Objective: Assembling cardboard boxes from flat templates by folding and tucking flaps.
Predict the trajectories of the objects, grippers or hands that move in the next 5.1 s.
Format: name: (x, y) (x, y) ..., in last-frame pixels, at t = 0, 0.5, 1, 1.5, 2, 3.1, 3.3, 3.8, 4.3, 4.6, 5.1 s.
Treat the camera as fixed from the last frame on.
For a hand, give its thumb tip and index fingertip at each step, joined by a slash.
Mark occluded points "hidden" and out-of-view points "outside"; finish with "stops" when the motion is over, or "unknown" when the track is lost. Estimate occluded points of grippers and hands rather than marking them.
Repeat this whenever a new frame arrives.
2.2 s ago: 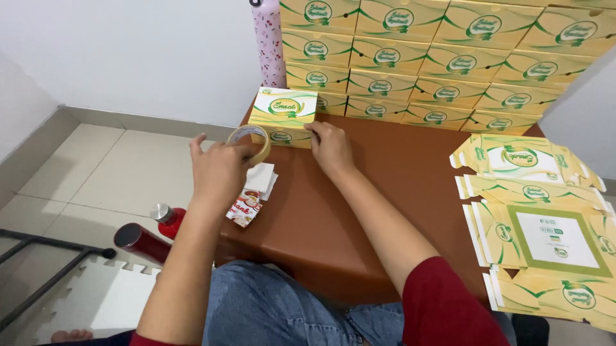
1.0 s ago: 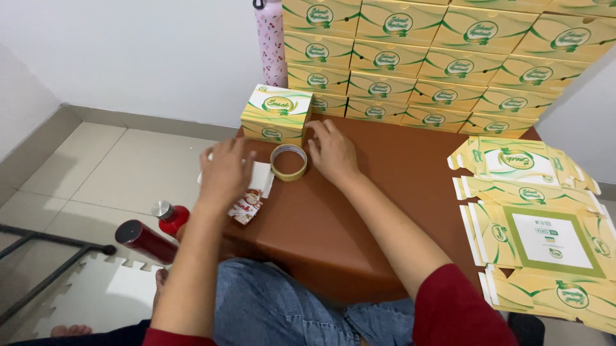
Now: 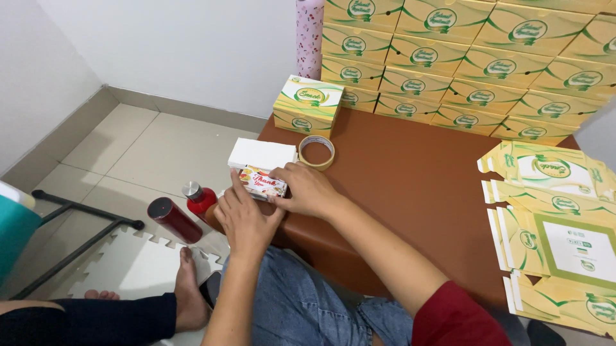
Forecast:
roll of tape: (316, 152) (316, 152) (316, 152) (307, 149) (292, 145) (283, 144) stops
stack of Thank You cards: (263, 183) (257, 197) (255, 196) (254, 196) (252, 202) stops
stack of white napkins: (262, 155) (258, 155) (258, 166) (266, 171) stops
flat yellow and white box template: (579, 248) (579, 248) (579, 248) (579, 248) (579, 248) (579, 248) (580, 253) (580, 255) (585, 254) (613, 211) (434, 213)
left hand: (282, 206)/(231, 172) (277, 221)/(222, 188) (274, 216)/(221, 190) (275, 216)/(222, 190) (222, 157)/(212, 159) (470, 277)/(475, 262) (518, 315)/(525, 287) (528, 319)/(523, 279) (556, 288)/(559, 282) (557, 283)/(590, 256) (416, 316)/(429, 272)
right hand: (274, 202)/(272, 178) (261, 173)/(268, 158) (270, 186)/(261, 157) (300, 161)/(297, 157) (306, 154)/(302, 156) (558, 299)/(557, 272) (607, 331)/(606, 303) (600, 335)/(610, 307) outside/(607, 304) outside (503, 265)/(540, 256)

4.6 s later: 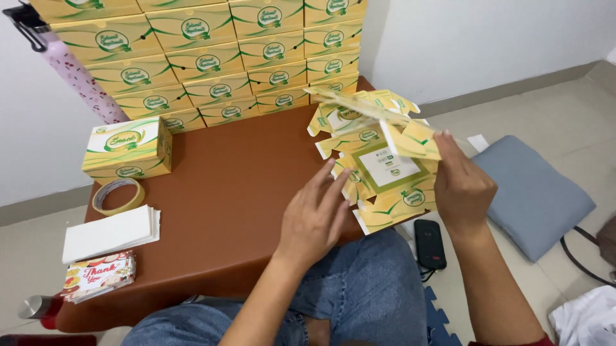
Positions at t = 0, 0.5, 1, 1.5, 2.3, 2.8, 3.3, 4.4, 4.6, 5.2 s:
flat yellow and white box template: (390, 123) (283, 187) (271, 215) (271, 201) (272, 204) (274, 202) (278, 238) (278, 206) (277, 207) (270, 206)
left hand: (346, 200)/(349, 170) (282, 284)/(263, 245) (209, 282)/(230, 267) (220, 244)/(214, 250) (198, 238)/(178, 206) (254, 272)/(229, 220) (198, 310)/(226, 271) (214, 229)/(196, 220) (214, 229)/(196, 221) (203, 247)/(198, 240)
right hand: (444, 153)/(436, 136) (332, 203)/(352, 182) (301, 279)/(308, 275) (289, 218)/(289, 208) (207, 268)/(207, 224) (294, 257)/(293, 210) (351, 256)/(317, 245) (240, 215)/(221, 202) (227, 222)/(205, 204) (296, 245)/(308, 212)

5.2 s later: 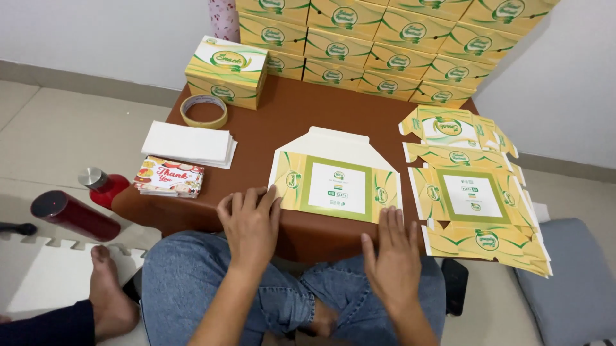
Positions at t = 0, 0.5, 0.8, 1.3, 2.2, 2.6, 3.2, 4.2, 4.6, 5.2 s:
flat yellow and white box template: (337, 185) (334, 188) (333, 184) (320, 177) (317, 180) (320, 179) (328, 187) (331, 187) (327, 189) (308, 185)
left hand: (277, 198)/(275, 189) (276, 208)/(271, 194) (288, 218)/(272, 188) (294, 164)/(293, 145) (316, 176)/(304, 155) (317, 177)/(304, 156) (340, 199)/(344, 192) (292, 180)/(294, 164) (287, 192)/(276, 160) (289, 187)/(290, 160)
right hand: (362, 236)/(383, 209) (276, 229)/(278, 204) (363, 189)/(372, 171) (335, 232)/(353, 206) (339, 169)/(356, 157) (342, 177)/(358, 164) (380, 210)/(372, 202) (394, 211)/(385, 203) (411, 203)/(428, 181) (331, 204)/(328, 168)

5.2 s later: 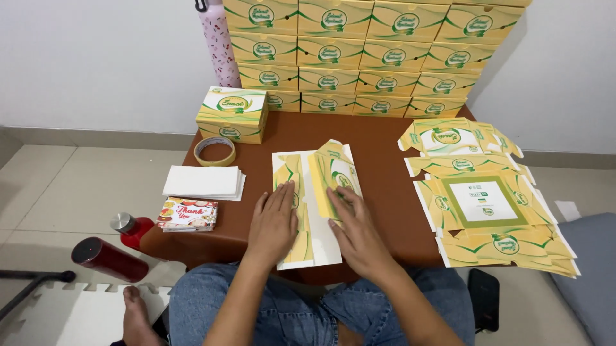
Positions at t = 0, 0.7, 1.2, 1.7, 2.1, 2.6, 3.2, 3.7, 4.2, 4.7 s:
flat yellow and white box template: (310, 207) (316, 206) (314, 206) (316, 205) (334, 193) (336, 182) (337, 187) stops
left hand: (293, 210)/(293, 185) (289, 212)/(293, 184) (289, 212)/(293, 185) (296, 212)/(295, 183) (339, 235)/(330, 209) (341, 217)/(333, 181) (321, 225)/(337, 220) (343, 247)/(345, 234) (345, 239)/(341, 237) (339, 245)/(341, 235)
right hand: (332, 222)/(326, 188) (311, 167)/(319, 150) (308, 187)/(327, 161) (349, 246)/(353, 229) (397, 156)/(397, 158) (377, 148)/(388, 118) (404, 227)/(386, 221) (395, 251)/(399, 220) (356, 243)/(359, 217) (351, 235)/(355, 209)

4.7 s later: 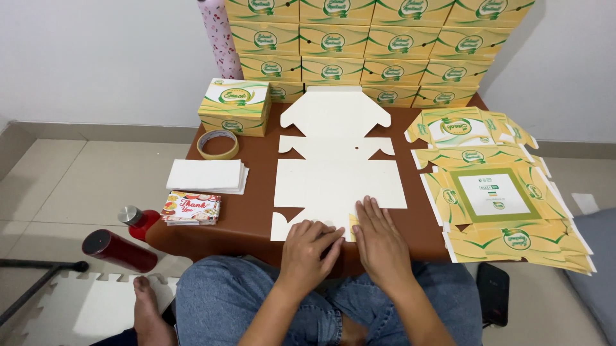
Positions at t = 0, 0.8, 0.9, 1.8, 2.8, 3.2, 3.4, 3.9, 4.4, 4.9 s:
flat yellow and white box template: (339, 183) (344, 181) (343, 182) (341, 183) (328, 182) (331, 182) (331, 183) (329, 182) (329, 183) (333, 194)
left hand: (340, 240)/(343, 230) (301, 238)/(278, 206) (301, 238)/(282, 204) (349, 232)/(326, 202) (349, 234)/(344, 210) (350, 233)/(345, 209) (350, 232)/(344, 210) (353, 240)/(336, 207) (329, 236)/(332, 223) (343, 255)/(337, 242)
right hand: (354, 229)/(358, 202) (352, 262)/(362, 231) (352, 262)/(362, 231) (367, 241)/(364, 230) (367, 231)/(365, 203) (377, 190)/(363, 170) (373, 176)/(359, 160) (357, 215)/(358, 192) (343, 252)/(357, 209) (339, 262)/(350, 218)

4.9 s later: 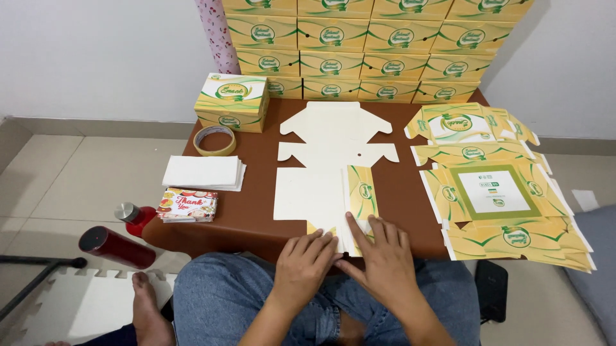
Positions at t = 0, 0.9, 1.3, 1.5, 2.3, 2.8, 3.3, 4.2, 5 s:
flat yellow and white box template: (332, 191) (336, 191) (336, 191) (339, 191) (343, 190) (342, 192) (342, 191) (338, 189) (344, 190)
left hand: (342, 253)/(336, 240) (323, 245)/(278, 209) (316, 238)/(268, 202) (295, 230)/(265, 197) (345, 237)/(325, 198) (340, 192)/(324, 169) (354, 197)/(349, 176) (351, 196)/(348, 178) (321, 166)/(280, 144)
right hand: (338, 260)/(350, 216) (336, 245)/(350, 211) (336, 246)/(350, 211) (336, 246)/(351, 210) (339, 246)/(350, 212) (337, 246)/(351, 212) (387, 186)/(395, 176) (350, 158)/(355, 146) (327, 173)/(357, 144)

